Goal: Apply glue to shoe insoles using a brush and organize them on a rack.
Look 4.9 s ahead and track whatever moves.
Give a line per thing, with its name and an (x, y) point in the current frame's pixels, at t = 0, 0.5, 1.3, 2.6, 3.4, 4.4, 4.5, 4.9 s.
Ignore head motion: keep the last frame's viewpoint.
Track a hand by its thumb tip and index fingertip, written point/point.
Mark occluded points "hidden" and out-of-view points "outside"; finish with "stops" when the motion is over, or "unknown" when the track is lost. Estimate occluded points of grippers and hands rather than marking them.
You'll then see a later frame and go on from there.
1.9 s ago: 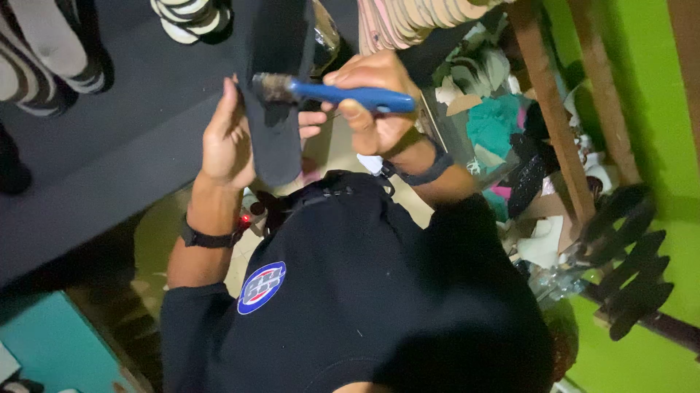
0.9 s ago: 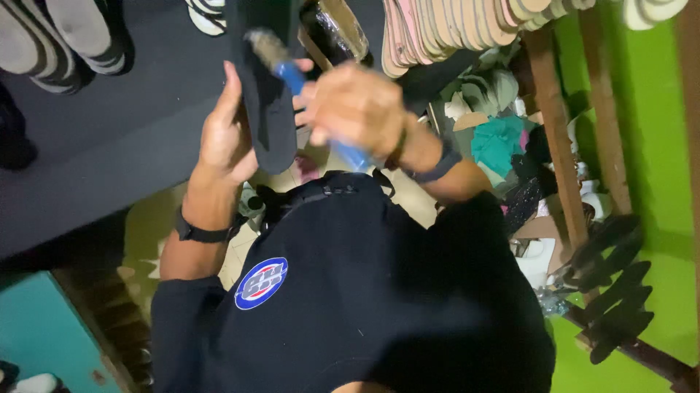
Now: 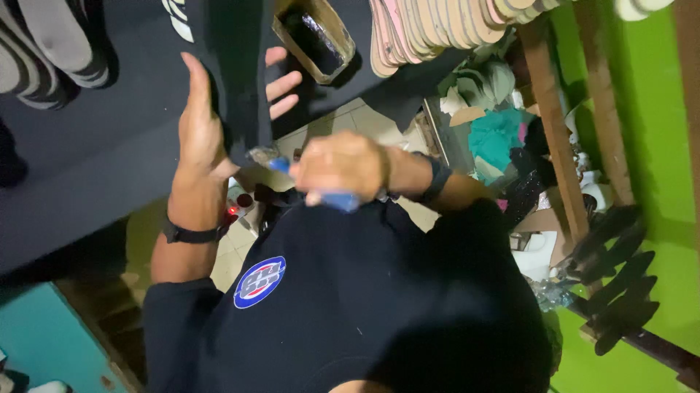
black shoe insole: (235, 49) (240, 48) (237, 69) (184, 86) (53, 120) (9, 133) (12, 133) (29, 130)
blue-handled glue brush: (303, 179) (292, 165) (297, 203) (243, 94) (57, 160) (68, 291) (109, 273) (117, 223)
left hand: (179, 61)/(257, 38) (192, 59)/(268, 39) (186, 65)/(265, 55) (120, 90)/(217, 84) (10, 142)/(66, 104) outside/(9, 116) outside/(14, 111) outside/(77, 128)
right hand: (304, 201)/(301, 184) (294, 182)/(299, 169) (296, 224)/(298, 209) (253, 104)/(248, 74) (76, 200)/(76, 168) (79, 324)/(65, 309) (118, 298)/(115, 279) (137, 266)/(146, 233)

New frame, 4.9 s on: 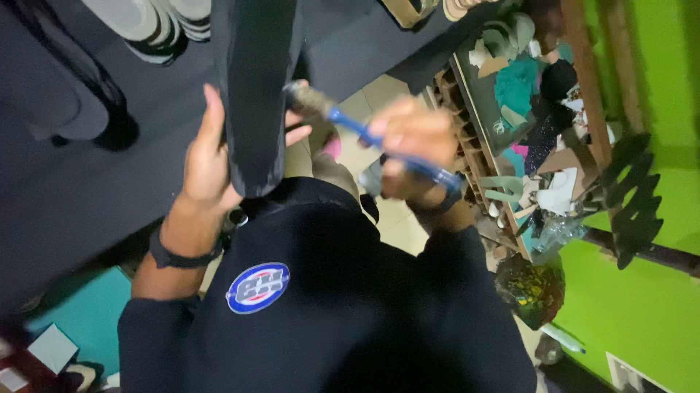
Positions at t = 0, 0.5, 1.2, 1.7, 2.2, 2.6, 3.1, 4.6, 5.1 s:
black shoe insole: (259, 71) (218, 55) (370, 39) (401, 38) (337, 77) (356, 71) (363, 68) (378, 34) (417, 46)
blue-handled glue brush: (372, 136) (316, 186) (464, 136) (488, 126) (445, 152) (445, 134) (494, 124) (507, 117) (531, 90)
left hand: (211, 88)/(285, 71) (177, 92)/(240, 65) (330, 34)/(378, 19) (363, 28)/(409, 11) (306, 92)/(330, 45) (337, 89)/(334, 44) (329, 81)/(369, 37) (347, 54)/(379, 4) (375, 45)/(418, 16)
right hand: (394, 170)/(397, 143) (313, 210)/(323, 196) (465, 154)/(483, 137) (496, 146)/(498, 127) (453, 174)/(459, 157) (451, 161)/(464, 142) (502, 139)/(497, 119) (510, 130)/(514, 112) (535, 103)/(532, 86)

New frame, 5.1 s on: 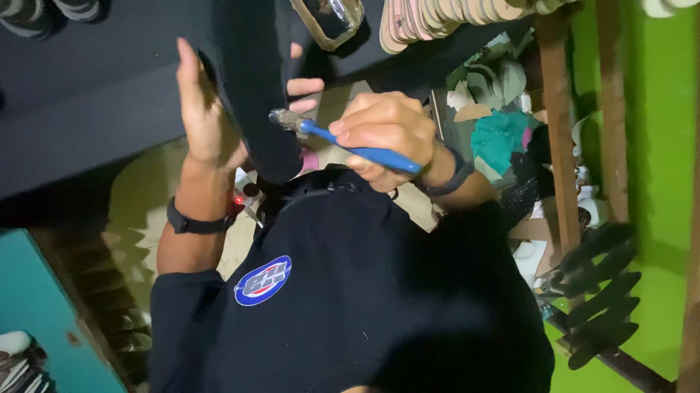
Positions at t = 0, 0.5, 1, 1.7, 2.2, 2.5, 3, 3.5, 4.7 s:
black shoe insole: (254, 60) (263, 59) (258, 53) (266, 67) (268, 74) (269, 83) (271, 91) (273, 89) (251, 109)
blue-handled glue brush: (345, 141) (364, 90) (307, 132) (335, 73) (339, 105) (345, 72) (346, 86) (347, 57) (319, 73)
left hand: (165, 46)/(269, 26) (205, 57)/(297, 55) (199, 45)/(274, 31) (211, 60)/(261, 54) (216, 65)/(260, 60) (217, 75)/(261, 65) (227, 82)/(265, 62) (227, 93)/(262, 48) (208, 102)/(246, 57)
right hand: (348, 157)/(347, 136) (361, 113)/(366, 77) (294, 151)/(305, 139) (319, 111)/(329, 83) (340, 114)/(334, 95) (336, 99)/(341, 71) (353, 85)/(349, 69) (347, 85)/(360, 47) (330, 79)/(323, 50)

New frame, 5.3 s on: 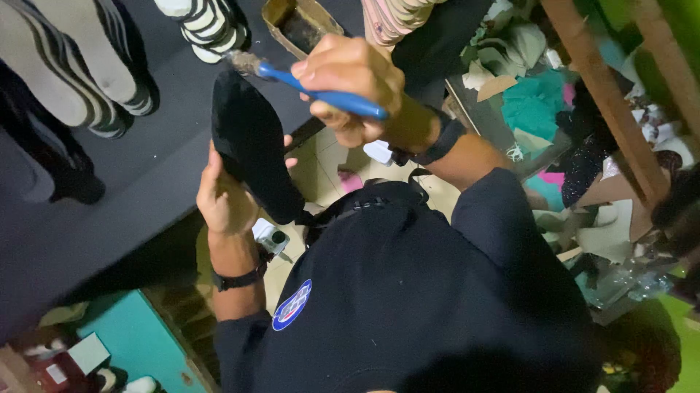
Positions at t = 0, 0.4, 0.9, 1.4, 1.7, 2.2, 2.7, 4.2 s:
black shoe insole: (253, 144) (246, 147) (201, 178) (145, 203) (140, 218) (106, 229) (102, 225) (107, 198)
blue-handled glue brush: (310, 87) (267, 104) (222, 120) (129, 228) (112, 216) (136, 277) (96, 229) (133, 233)
left hand: (211, 151)/(237, 113) (205, 155)/(229, 118) (159, 179)/(188, 140) (102, 202)/(124, 154) (99, 213)/(119, 164) (56, 230)/(68, 175) (58, 227)/(56, 168) (55, 202)/(71, 145)
right hand: (317, 109)/(311, 79) (275, 131)/(273, 104) (236, 126)/(226, 106) (144, 249)/(131, 233) (127, 233)/(124, 202) (153, 290)/(140, 274) (101, 229)/(102, 204) (139, 235)/(136, 219)

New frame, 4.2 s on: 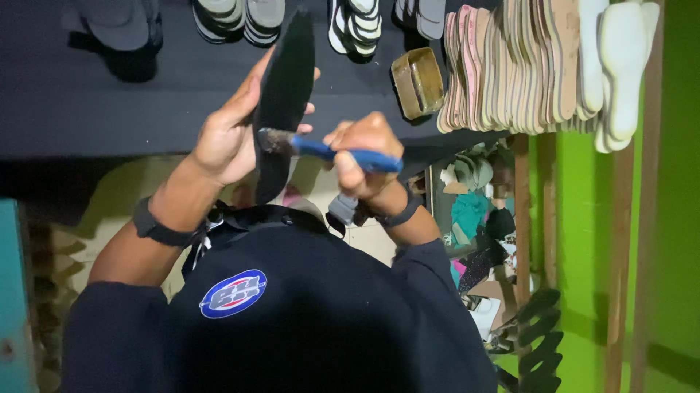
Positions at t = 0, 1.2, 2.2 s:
black shoe insole: (282, 104) (286, 115) (411, 93)
blue-handled glue brush: (330, 152) (433, 103) (442, 106)
left hand: (252, 79)/(283, 41) (255, 76)/(308, 82) (397, 68)/(413, 73)
right hand: (339, 157)/(342, 143) (439, 110)/(444, 100) (435, 130)/(445, 103)

